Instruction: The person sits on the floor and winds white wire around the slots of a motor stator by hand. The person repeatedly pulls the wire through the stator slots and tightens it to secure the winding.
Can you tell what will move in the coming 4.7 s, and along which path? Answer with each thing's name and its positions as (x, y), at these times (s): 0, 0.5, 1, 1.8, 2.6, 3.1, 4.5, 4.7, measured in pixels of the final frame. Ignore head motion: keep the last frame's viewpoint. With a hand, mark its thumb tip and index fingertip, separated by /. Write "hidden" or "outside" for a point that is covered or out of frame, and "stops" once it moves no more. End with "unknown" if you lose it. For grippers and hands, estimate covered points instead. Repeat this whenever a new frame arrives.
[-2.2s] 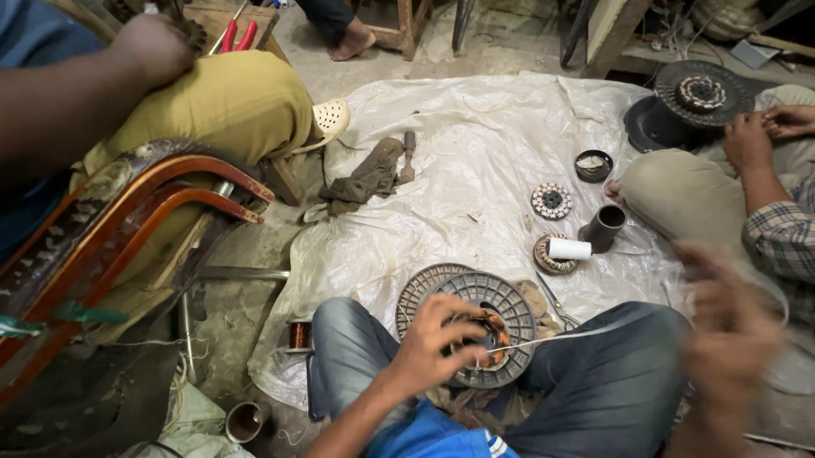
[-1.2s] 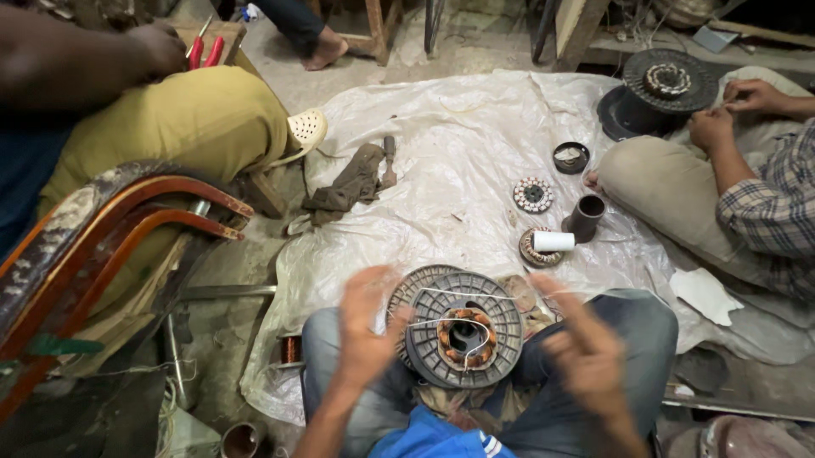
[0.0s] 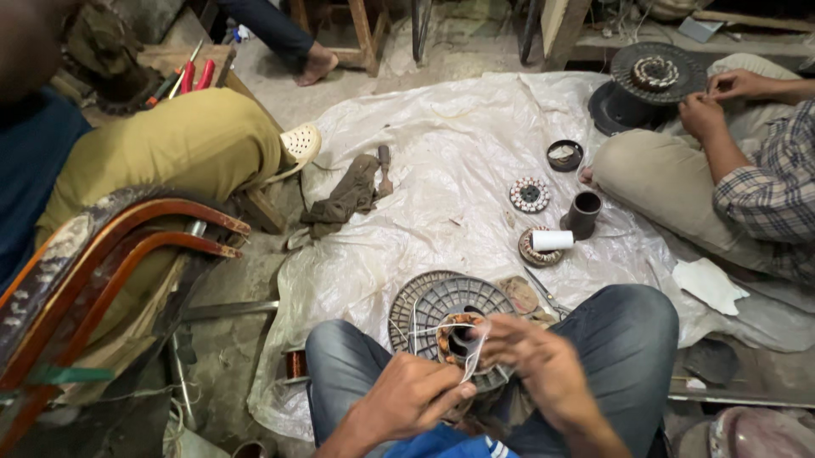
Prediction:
white wire: (472, 359) (466, 367) (526, 325) (472, 357) (477, 361) (531, 352) (471, 334) (476, 334)
left hand: (464, 389)/(454, 385) (468, 392)/(448, 395) (383, 356)/(376, 356) (424, 379)/(421, 350) (459, 375)/(451, 367) (529, 408)/(528, 343) (449, 354)/(459, 341) (445, 360)/(459, 342)
right hand: (531, 345)/(499, 315) (486, 385)/(465, 337) (709, 298)/(692, 287) (512, 379)/(496, 375) (498, 386)/(499, 375) (577, 354)/(576, 345) (505, 340)/(509, 341) (504, 337)/(508, 335)

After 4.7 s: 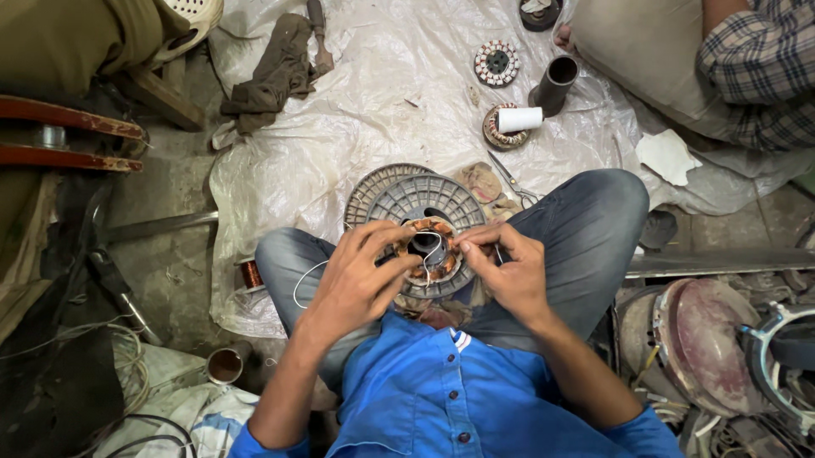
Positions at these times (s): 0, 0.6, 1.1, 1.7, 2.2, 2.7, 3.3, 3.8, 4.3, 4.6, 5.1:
white wire: (434, 247) (434, 249) (429, 256) (432, 261) (418, 284) (411, 281) (428, 277) (433, 279) (464, 277) (460, 278) (511, 265)
left hand: (401, 278)/(415, 259) (395, 281)/(403, 264) (410, 287)/(414, 266) (431, 306)/(429, 294) (442, 346)/(444, 340) (416, 323)/(426, 323) (394, 309)/(419, 312) (415, 325)/(432, 328) (419, 330)/(429, 327) (420, 337)/(424, 327) (410, 293)/(405, 284)
right hand: (465, 245)/(470, 244) (457, 245)/(458, 241) (442, 247)/(443, 240) (449, 303)/(441, 275) (457, 375)/(429, 292) (459, 304)/(462, 288) (592, 246)/(580, 252) (471, 302)/(479, 282) (554, 260)/(574, 227) (528, 276)/(526, 270) (653, 249)/(655, 250)

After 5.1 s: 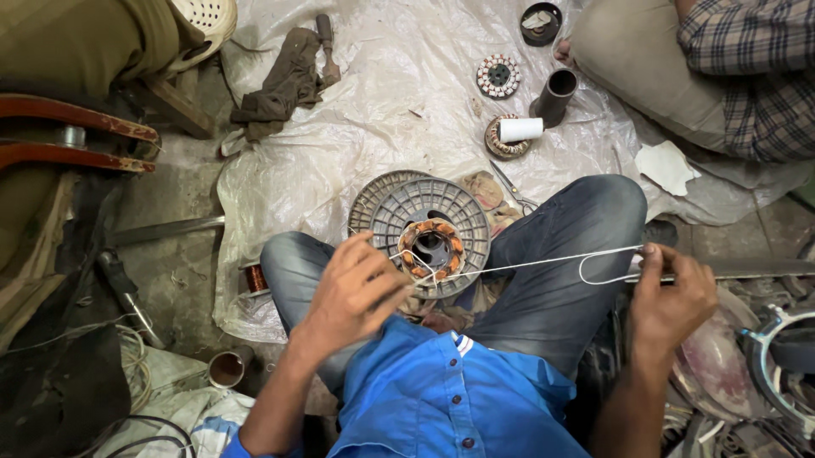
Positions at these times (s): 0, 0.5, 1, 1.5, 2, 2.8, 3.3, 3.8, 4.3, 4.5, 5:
white wire: (509, 267) (514, 270) (460, 281) (440, 319) (459, 359) (546, 314) (482, 313) (533, 316) (459, 289) stops
left hand: (410, 294)/(405, 284) (406, 249)/(405, 239) (426, 256)/(425, 245) (431, 277)/(424, 268) (431, 287)/(428, 265) (435, 289)/(426, 270) (432, 286)/(419, 258) (430, 289)/(429, 269) (431, 284)/(426, 269) (429, 282)/(424, 267) (425, 272)/(418, 261)
right hand: (650, 253)/(652, 254) (660, 259)/(668, 259) (461, 288)/(466, 263) (464, 358)/(449, 344) (487, 429)/(483, 411) (445, 299)/(453, 296) (422, 350)/(424, 338) (431, 323)/(427, 311) (435, 233)/(425, 235) (438, 232)/(428, 238) (444, 245)/(437, 257)

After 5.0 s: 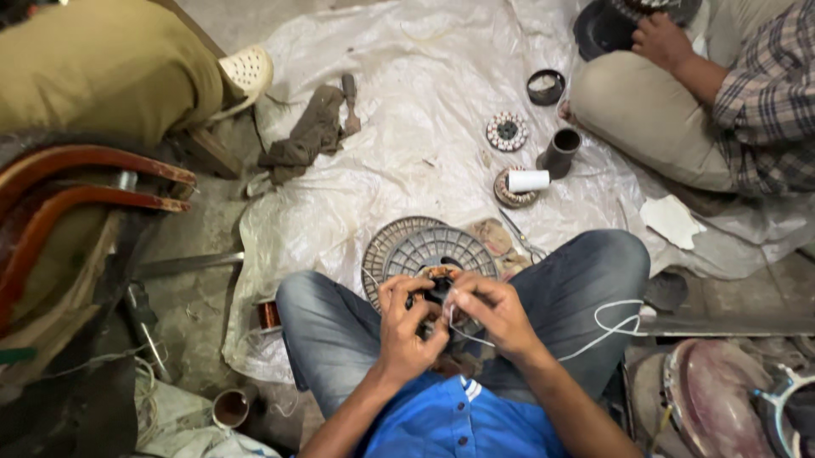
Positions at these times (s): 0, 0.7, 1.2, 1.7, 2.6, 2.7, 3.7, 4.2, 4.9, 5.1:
white wire: (478, 338) (451, 333) (472, 313) (471, 287) (447, 292) (451, 287) (415, 263) (377, 264) (438, 296) (450, 284)
copper-wound motor stator: (437, 293) (437, 307) (440, 305) (447, 310) (447, 310) (447, 310) (447, 310) (447, 310) (446, 301) (446, 298)
left hand: (443, 322)/(436, 311) (446, 322)/(437, 314) (440, 304)/(434, 300) (440, 282)/(444, 274) (459, 280)/(457, 236) (458, 293)/(464, 267) (290, 258)/(301, 255) (228, 271)/(251, 284) (444, 322)/(446, 305) (452, 330)/(450, 315)
right hand: (461, 297)/(454, 307) (461, 347)/(461, 345) (496, 332)/(491, 329) (506, 298)/(501, 288) (480, 280)/(481, 268) (474, 286)/(474, 274) (527, 284)/(527, 273) (600, 257)/(605, 246) (469, 329)/(460, 318) (470, 324)/(466, 311)

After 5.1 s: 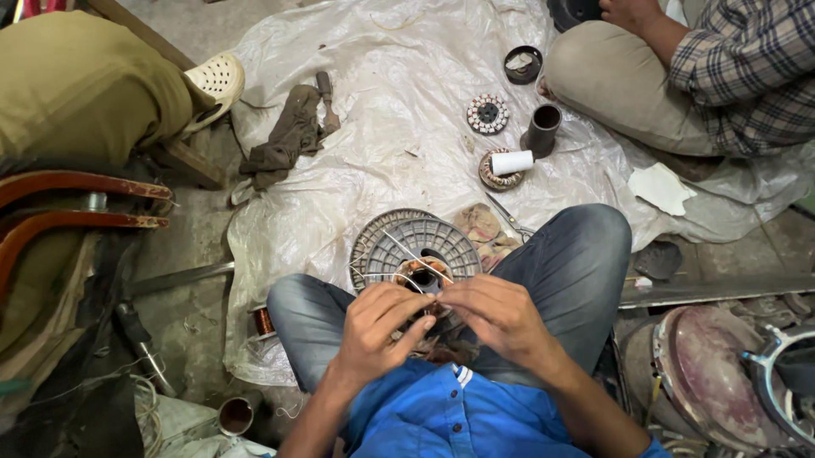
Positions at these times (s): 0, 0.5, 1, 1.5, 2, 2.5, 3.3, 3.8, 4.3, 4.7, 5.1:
white wire: (427, 267) (425, 293) (428, 298) (426, 303) (425, 303) (425, 303) (428, 301) (505, 325) (506, 288) (546, 293) (522, 311)
left hand: (431, 314)/(427, 299) (420, 289)/(415, 289) (417, 306)/(432, 282) (417, 303)/(415, 291) (415, 300)/(408, 290) (414, 297)/(409, 286) (438, 345)/(433, 336) (464, 360)/(457, 347) (434, 338)/(432, 315) (462, 353)/(465, 336) (458, 355)/(460, 343)
right hand: (449, 307)/(444, 294) (454, 297)/(449, 284) (460, 289)/(454, 279) (455, 288)/(450, 280) (455, 280)/(452, 271) (442, 290)/(441, 281) (445, 348)/(438, 323) (682, 213)/(708, 206) (662, 234)/(657, 244) (497, 379)/(492, 341) (611, 276)/(627, 240)

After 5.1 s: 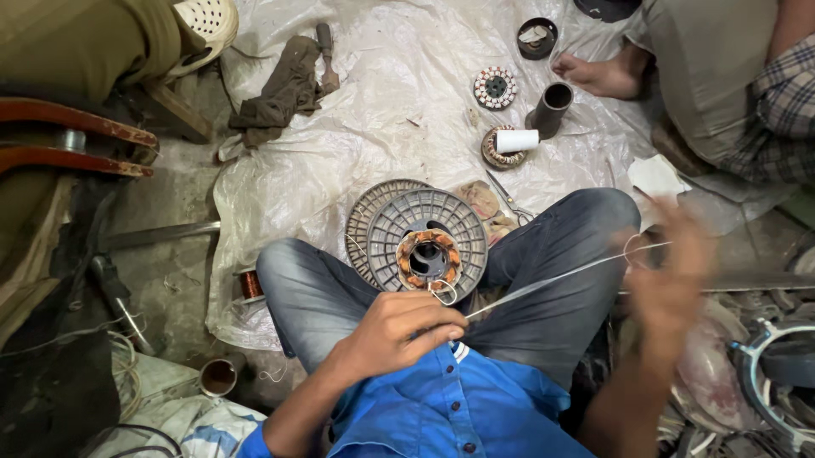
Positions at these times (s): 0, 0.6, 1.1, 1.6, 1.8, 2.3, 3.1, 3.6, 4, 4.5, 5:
white wire: (522, 291) (494, 323) (442, 315) (513, 293) (517, 294) (525, 298) stops
left hand: (457, 334)/(459, 322) (461, 373)/(477, 362) (433, 299)/(436, 284) (337, 275)/(334, 266) (242, 298)/(240, 296) (314, 323)/(288, 305) (309, 323)/(264, 301) (295, 310)/(262, 306) (294, 312)/(255, 305) (269, 329)/(252, 324) (285, 326)/(249, 325)
right hand: (611, 258)/(632, 224) (507, 288)/(506, 271) (438, 315)/(437, 302) stops

